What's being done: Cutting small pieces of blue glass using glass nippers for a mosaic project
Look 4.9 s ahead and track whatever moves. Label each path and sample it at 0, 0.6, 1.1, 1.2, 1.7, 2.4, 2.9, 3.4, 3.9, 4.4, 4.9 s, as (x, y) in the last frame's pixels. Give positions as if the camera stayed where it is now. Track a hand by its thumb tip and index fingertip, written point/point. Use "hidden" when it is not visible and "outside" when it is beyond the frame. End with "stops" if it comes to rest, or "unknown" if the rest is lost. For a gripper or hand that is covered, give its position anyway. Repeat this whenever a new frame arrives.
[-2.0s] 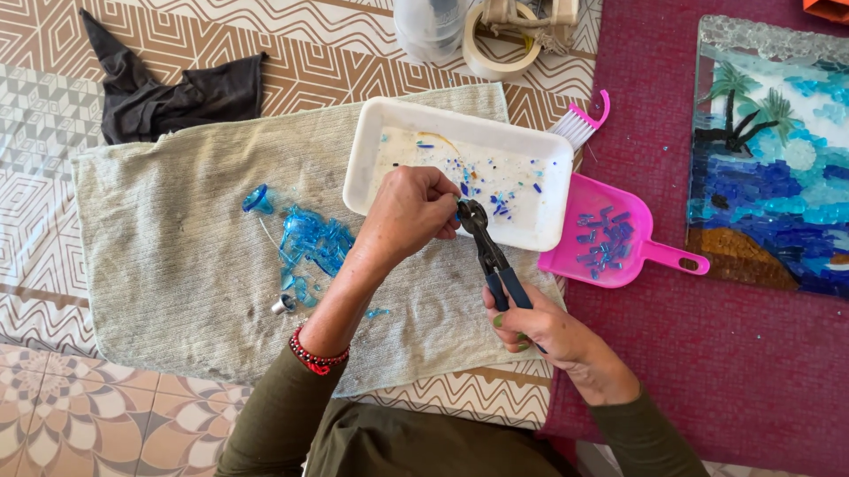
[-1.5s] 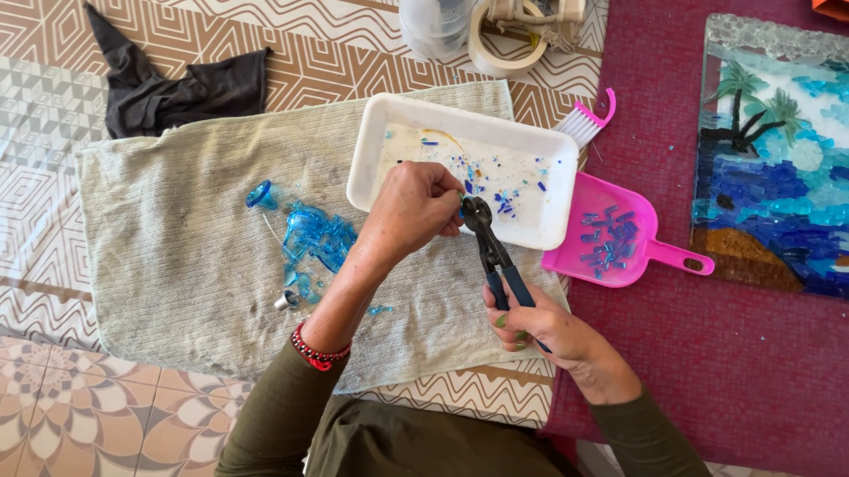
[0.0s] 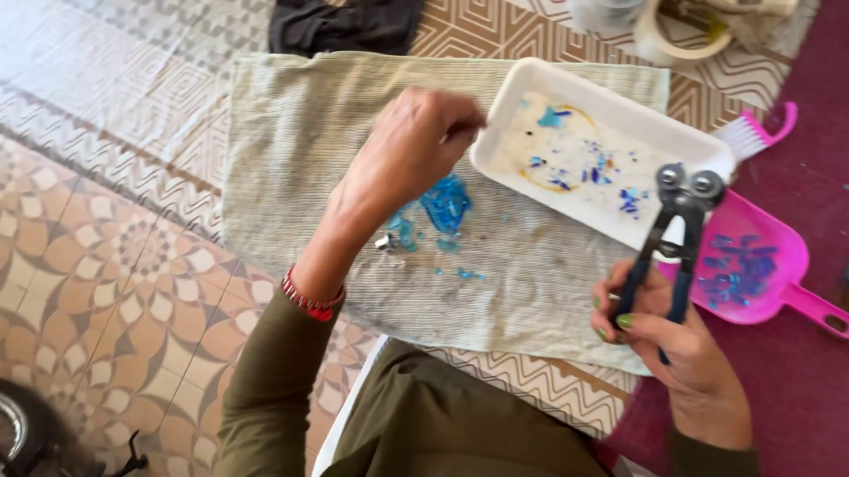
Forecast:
wheeled glass nippers with dark blue handles: (674, 245) (664, 249) (658, 248) (660, 247) (651, 249) (642, 210) (635, 227) (627, 228) (624, 228) (619, 229) (617, 239)
small blue glass shard: hidden hidden hidden hidden (399, 216) (575, 127) (615, 152) (610, 166) (605, 167) (604, 168) (610, 177)
left hand: (465, 132)/(478, 135) (436, 215)/(427, 200) (390, 223)/(381, 224) (397, 229)/(383, 224) (393, 231)/(390, 217) (569, 130)/(573, 121) (610, 166)/(620, 136) (609, 178)/(622, 160) (601, 181)/(617, 161) (602, 183)/(615, 163) (604, 191)/(619, 169)
right hand: (629, 325)/(615, 284) (635, 331)/(608, 275) (631, 330)/(604, 280) (632, 331)/(604, 277) (628, 335)/(600, 277) (614, 280)/(599, 251) (605, 301)/(597, 256) (612, 305)/(585, 257) (599, 303)/(586, 273) (590, 298)/(582, 275) (581, 302)/(572, 279)

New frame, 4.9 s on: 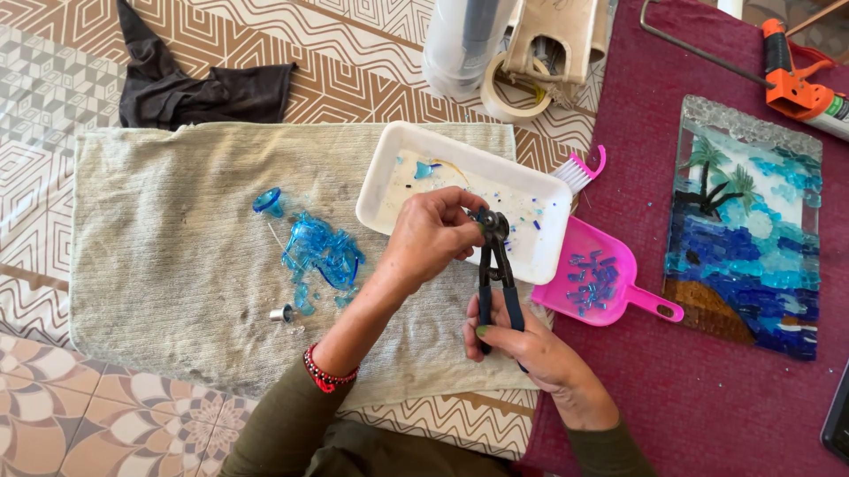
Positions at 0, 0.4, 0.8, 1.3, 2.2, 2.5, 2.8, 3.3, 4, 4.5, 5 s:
wheeled glass nippers with dark blue handles: (496, 270) (499, 267) (494, 264) (521, 256) (499, 267) (499, 268) (497, 269) (495, 271) stops
left hand: (475, 231)/(484, 211) (480, 228)/(487, 210) (476, 226)/(484, 203) (475, 217)/(478, 205) (466, 224)/(470, 216) (464, 226)/(468, 218) (464, 227)/(470, 219) (464, 223)/(468, 219) (463, 226)/(467, 223) (462, 226)/(464, 225) (460, 227)/(460, 225)
right hand: (477, 334)/(466, 314) (480, 311)/(480, 314) (478, 308)/(488, 321) (498, 302)/(498, 299) (483, 320)/(473, 305) (483, 328)/(472, 306) (483, 328)/(473, 306) (483, 325)/(472, 312) (485, 337)/(475, 318) (487, 342)/(476, 320) (490, 345)/(482, 324)

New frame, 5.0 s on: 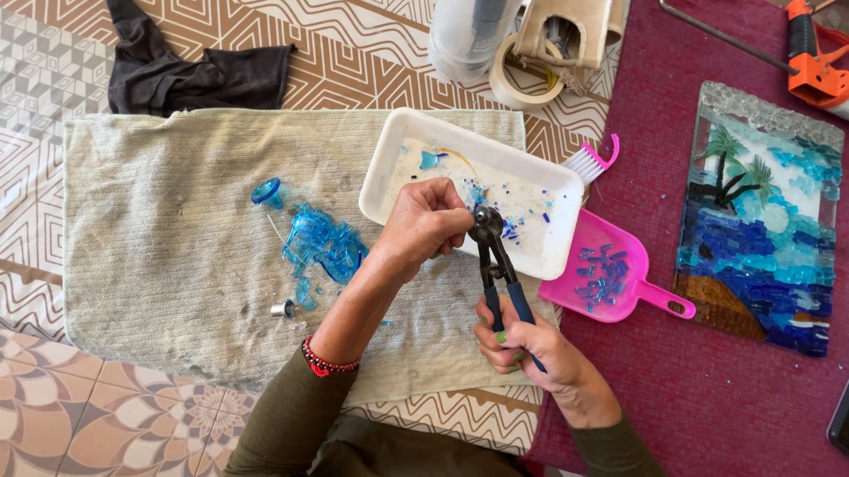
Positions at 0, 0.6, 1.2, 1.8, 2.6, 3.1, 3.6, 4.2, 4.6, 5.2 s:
wheeled glass nippers with dark blue handles: (497, 270) (508, 267) (505, 271) (502, 274) (519, 262) (526, 259) (527, 257) (525, 260) (509, 272) (509, 272)
small blue glass shard: (475, 213) (482, 209) (477, 212) (474, 215) (475, 204) (481, 204) (474, 195) (477, 197) (479, 215) (480, 215)
left hand: (467, 220)/(467, 219) (476, 218)/(479, 212) (468, 216)/(471, 211) (465, 217)/(465, 217) (469, 212)/(472, 208) (482, 214)/(489, 180) (477, 194)/(478, 190) (473, 201)/(472, 197) (469, 215)/(465, 215) (470, 216)/(467, 215)
right hand: (496, 342)/(488, 320) (510, 339)/(493, 316) (509, 340)/(485, 314) (512, 349)/(485, 319) (513, 330)/(498, 307) (519, 328)/(502, 302) (521, 330)/(503, 303) (521, 333)/(503, 304) (513, 348)/(488, 313) (512, 353)/(484, 312)

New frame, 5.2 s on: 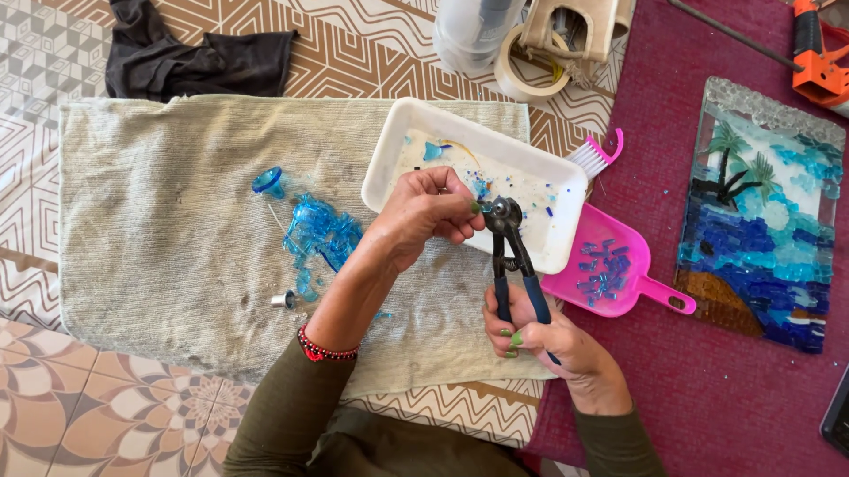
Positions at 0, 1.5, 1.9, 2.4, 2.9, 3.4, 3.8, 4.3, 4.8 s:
wheeled glass nippers with dark blue handles: (512, 265) (508, 272) (508, 272) (518, 263) (514, 275) (446, 244) (534, 273) (535, 267) (619, 256)
small blue glass shard: (484, 207) (476, 218) (476, 218) (485, 211) (583, 215) hidden hidden hidden hidden
left hand: (474, 208)/(471, 207) (466, 215)/(463, 215) (465, 217)/(462, 216) (482, 218)/(481, 211) (573, 218)/(575, 207) (573, 276)/(617, 249) (361, 260)/(375, 241) (348, 282)/(359, 291) (404, 246)/(414, 252)
right hand: (514, 346)/(486, 305) (516, 349)/(481, 313) (511, 347)/(488, 318) (518, 334)/(497, 309) (514, 337)/(492, 315) (491, 362)/(488, 356) (539, 346)/(512, 325) (539, 344)/(511, 319) (578, 339)/(561, 291)

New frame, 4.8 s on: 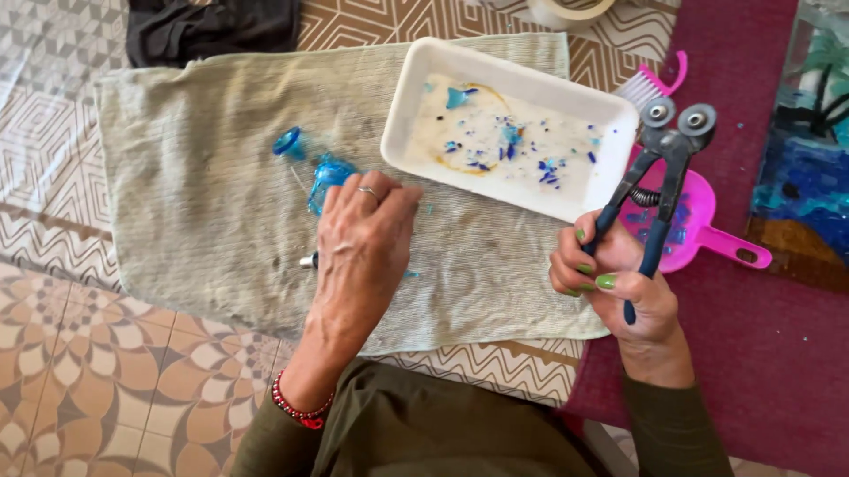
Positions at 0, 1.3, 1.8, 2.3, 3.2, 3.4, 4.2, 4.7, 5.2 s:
wheeled glass nippers with dark blue handles: (653, 196) (620, 194) (626, 192) (622, 194) (581, 201) (573, 203) (550, 217) (542, 217) (558, 209)
small translucent blue glass shard: hidden (483, 88) hidden hidden (522, 128) (519, 131) (526, 150) (518, 154) (526, 145)
left hand: (408, 196)/(419, 202) (469, 89)/(455, 69) (446, 80)/(451, 58) (516, 138)/(505, 134) (524, 126)/(517, 113) (525, 141)/(515, 125) (519, 158)/(514, 148) (511, 162)/(506, 153) (520, 151)/(516, 137)
right hand: (601, 291)/(584, 239) (585, 280)/(573, 245) (588, 278)/(575, 243) (582, 283)/(568, 235) (557, 285)/(541, 244) (553, 286)/(536, 249) (538, 292)/(523, 264) (536, 288)/(527, 267) (551, 278)/(536, 256)

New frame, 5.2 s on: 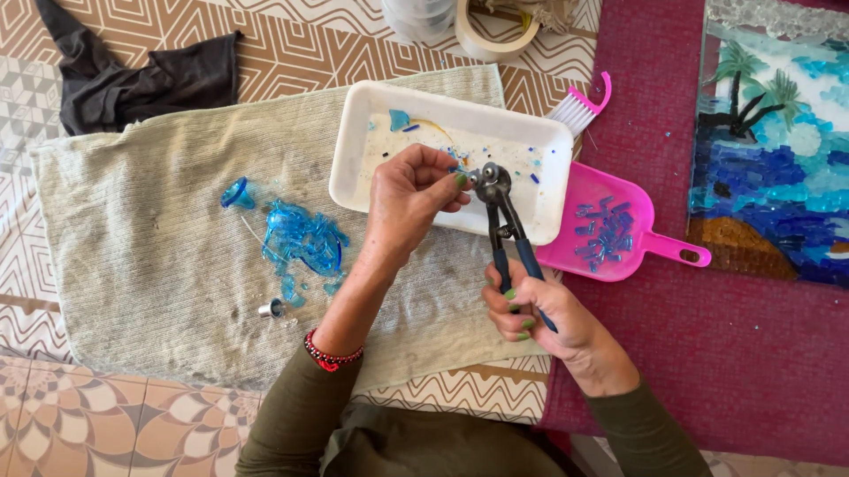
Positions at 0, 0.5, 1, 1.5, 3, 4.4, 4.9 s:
wheeled glass nippers with dark blue handles: (507, 232) (503, 239) (497, 240) (499, 238) (497, 243) stops
left hand: (462, 181)/(457, 168) (461, 185)/(460, 174) (457, 190)/(457, 179) (458, 190)/(456, 179) (450, 192)/(457, 180) stops
right hand: (507, 300)/(492, 279) (501, 313)/(482, 285) (498, 310)/(487, 290) (498, 307)/(491, 291) (500, 315)/(486, 296) (508, 319)/(485, 294) (503, 315)/(491, 297)

